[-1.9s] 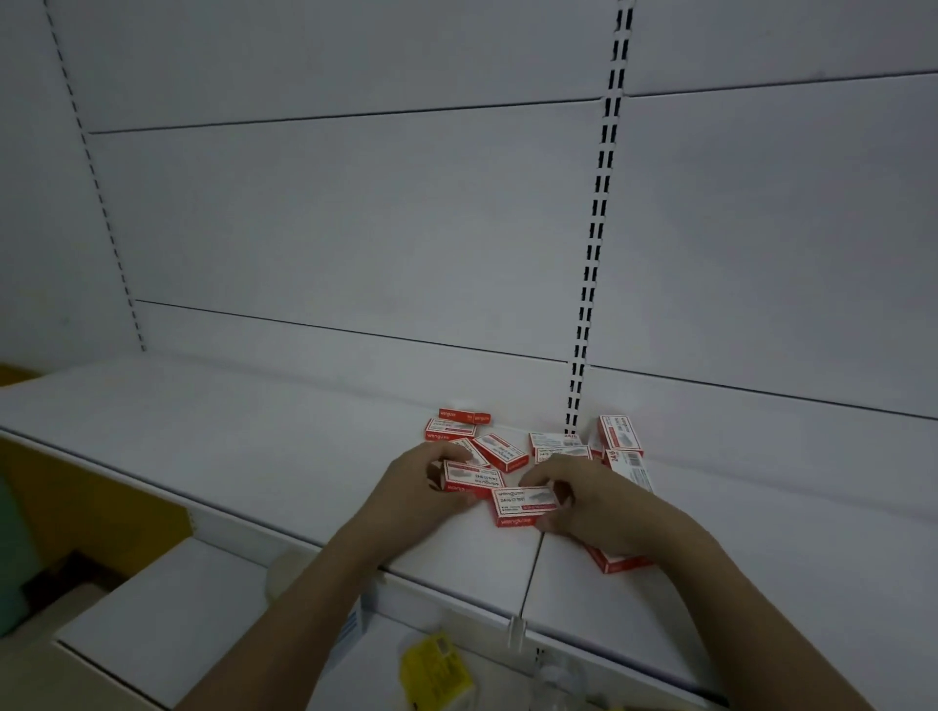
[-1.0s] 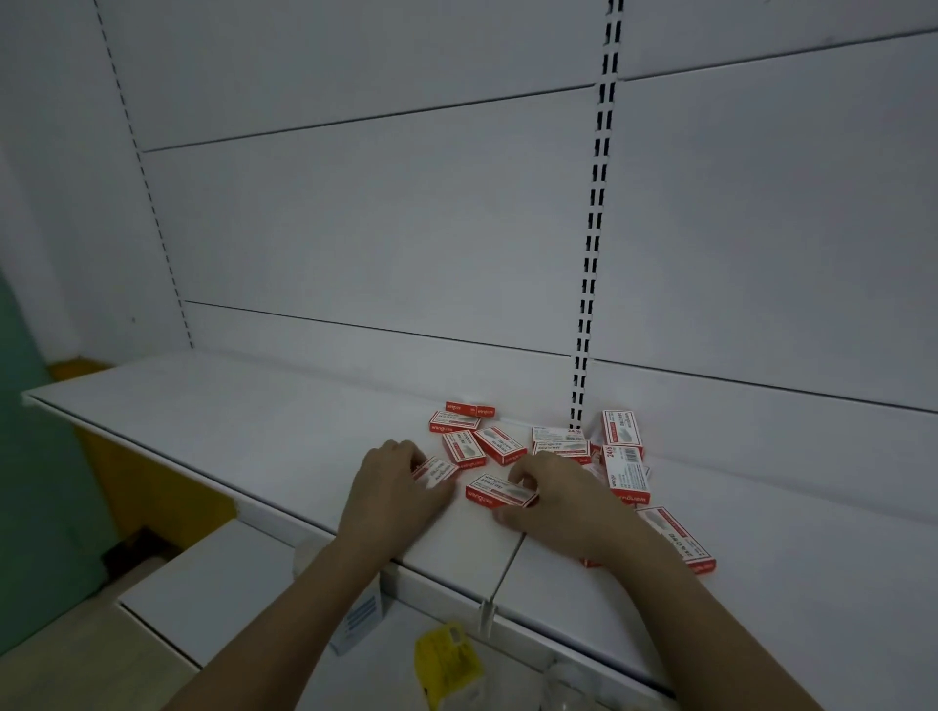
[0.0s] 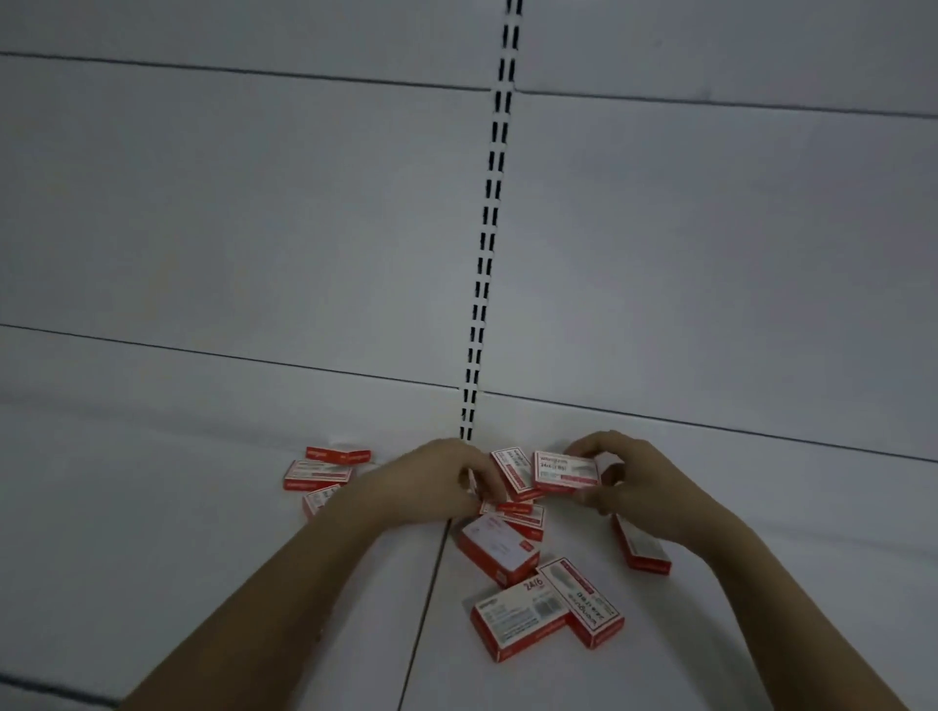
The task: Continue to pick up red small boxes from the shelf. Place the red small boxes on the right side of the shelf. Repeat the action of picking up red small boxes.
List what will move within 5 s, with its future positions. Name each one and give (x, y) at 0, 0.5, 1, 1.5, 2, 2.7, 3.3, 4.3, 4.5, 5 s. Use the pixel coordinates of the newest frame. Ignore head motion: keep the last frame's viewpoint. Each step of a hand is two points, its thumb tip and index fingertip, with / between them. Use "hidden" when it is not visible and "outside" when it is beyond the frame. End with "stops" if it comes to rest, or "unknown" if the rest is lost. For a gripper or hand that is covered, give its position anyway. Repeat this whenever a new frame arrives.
small red staple box: (564, 471) (560, 503) (561, 477) (644, 471) outside hidden outside outside outside hidden
red box with white top: (498, 547) (492, 531) (478, 478) (520, 461) outside hidden outside outside outside hidden
left hand: (480, 507)/(508, 500) (494, 563)/(518, 504) (490, 507)/(492, 458) (532, 494)/(532, 434) outside unknown
right hand: (573, 496)/(566, 461) (565, 529)/(559, 487) (563, 504)/(561, 467) (652, 503)/(651, 456) outside unknown

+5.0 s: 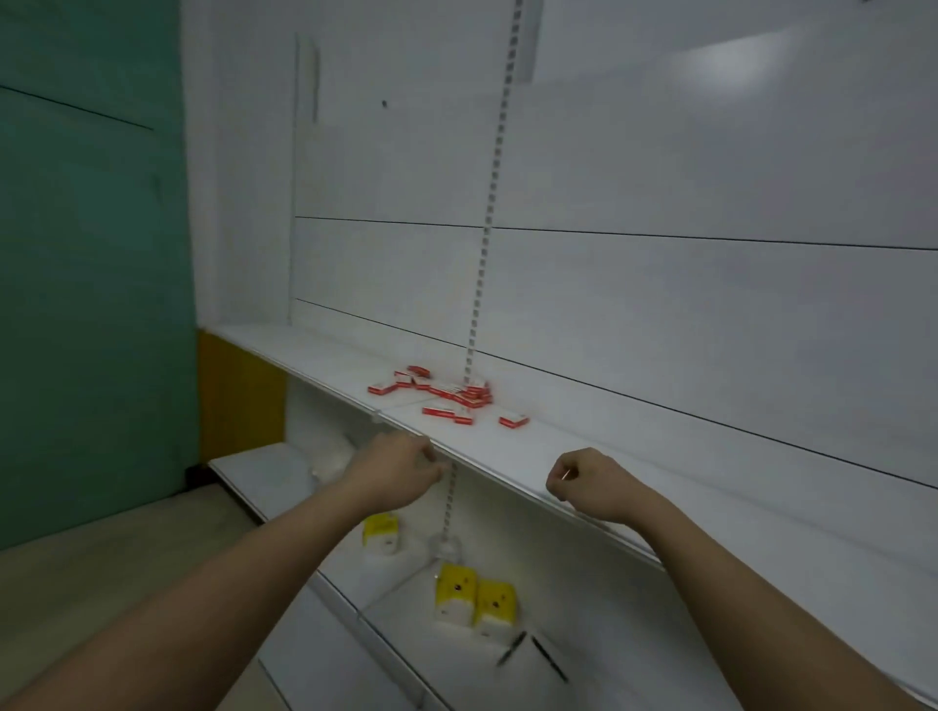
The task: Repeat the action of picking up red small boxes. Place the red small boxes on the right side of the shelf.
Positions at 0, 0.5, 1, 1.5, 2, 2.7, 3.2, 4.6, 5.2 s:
small red staple box: (463, 418) (463, 418) (467, 411) (468, 414) (475, 408) (501, 399) (505, 392) (726, 559) outside
red box with white top: hidden hidden hidden hidden (471, 386) (467, 393) (477, 375) (628, 482) outside
small red staple box: (479, 386) (479, 386) (479, 386) (480, 386) (464, 384) (442, 381) stops
left hand: (444, 464)/(435, 461) (397, 428)/(392, 426) (440, 394)/(441, 392) (469, 367)/(476, 365) (456, 390)/(457, 386) (467, 400)/(471, 396) (478, 374)/(488, 370) (631, 508)/(649, 472) outside
right hand: (553, 484)/(552, 494) (470, 430)/(478, 429) (462, 417)/(470, 413) (479, 413)/(469, 399) (473, 412)/(480, 403) (498, 405)/(507, 400) (503, 401)/(510, 391) (727, 585)/(763, 553) outside

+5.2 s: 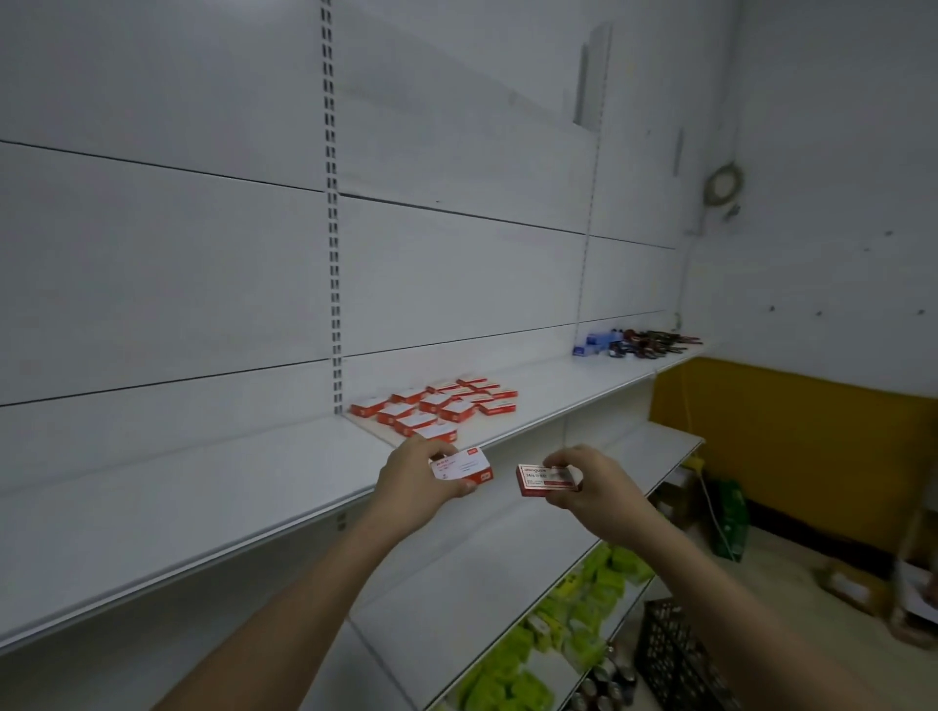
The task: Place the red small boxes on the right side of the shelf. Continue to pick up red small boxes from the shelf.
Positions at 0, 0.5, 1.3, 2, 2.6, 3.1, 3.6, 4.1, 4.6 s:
small red staple box: (545, 479) (557, 405) (537, 392) (554, 386) hidden hidden hidden hidden hidden
red box with white top: (462, 468) (493, 412) (490, 418) stops
left hand: (475, 482)/(457, 443) (504, 417)/(485, 393) (500, 418)/(485, 407) (482, 400)/(455, 396) (136, 650)/outside outside unknown
right hand: (550, 496)/(544, 465) (558, 414)/(555, 395) (535, 396)/(525, 394) (501, 385)/(496, 392) (223, 571)/(219, 583) outside outside outside outside

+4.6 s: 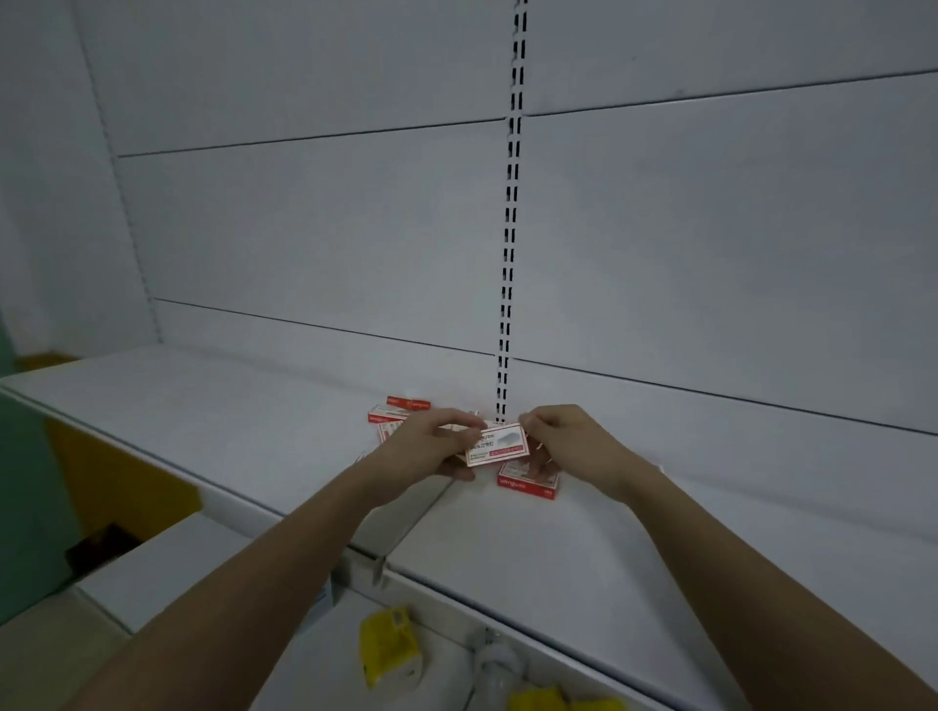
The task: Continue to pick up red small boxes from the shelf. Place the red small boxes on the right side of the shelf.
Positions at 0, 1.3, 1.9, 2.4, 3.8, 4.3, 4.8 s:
small red staple box: (497, 444) (591, 444) (581, 449) (582, 443) hidden hidden hidden
small red staple box: hidden (483, 427) (492, 417) (507, 430) outside hidden hidden
left hand: (478, 436)/(485, 431) (488, 442)/(472, 412) (466, 402)/(495, 404) (512, 456)/(507, 421) outside unknown
right hand: (524, 416)/(514, 444) (586, 460)/(595, 434) (576, 466)/(582, 437) (578, 462)/(584, 431) unknown

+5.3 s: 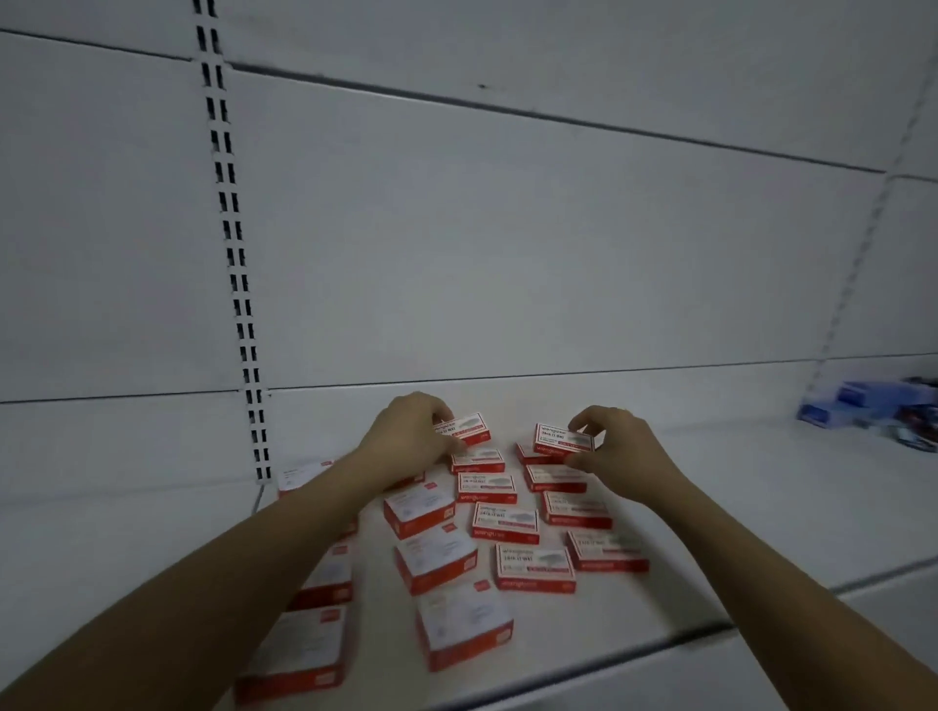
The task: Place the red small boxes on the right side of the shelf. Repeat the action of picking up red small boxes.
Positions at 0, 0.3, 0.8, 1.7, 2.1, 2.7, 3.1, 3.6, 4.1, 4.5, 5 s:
small red staple box: (463, 431) (476, 450) (478, 447) hidden hidden hidden hidden hidden hidden hidden hidden
left hand: (467, 440)/(455, 423) (479, 457)/(466, 441) (485, 456)/(472, 442) outside unknown
right hand: (565, 458)/(569, 429) (555, 451)/(560, 432) (549, 449)/(555, 434) outside unknown

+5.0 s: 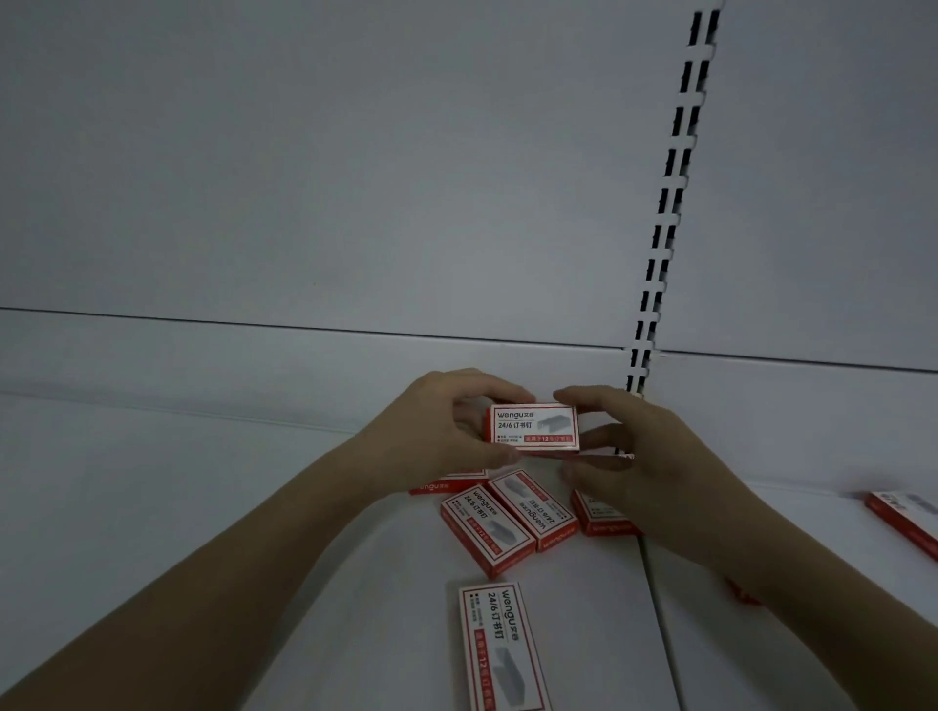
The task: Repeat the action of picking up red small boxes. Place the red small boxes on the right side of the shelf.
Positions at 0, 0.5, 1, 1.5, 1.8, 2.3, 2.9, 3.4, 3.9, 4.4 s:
small red staple box: (533, 428) (562, 432) (592, 429) (611, 405) (677, 407) hidden hidden hidden hidden outside
small red staple box: (447, 482) (447, 482) (442, 467) (464, 405) (543, 388) outside hidden hidden hidden outside
left hand: (517, 456)/(536, 395) (452, 470)/(459, 429) (441, 495)/(451, 447) (468, 430)/(477, 379) (550, 415)/(549, 361) outside unknown
right hand: (560, 465)/(550, 393) (567, 450)/(575, 402) (599, 446)/(591, 402) (624, 433)/(613, 388) (699, 441)/(685, 383) unknown

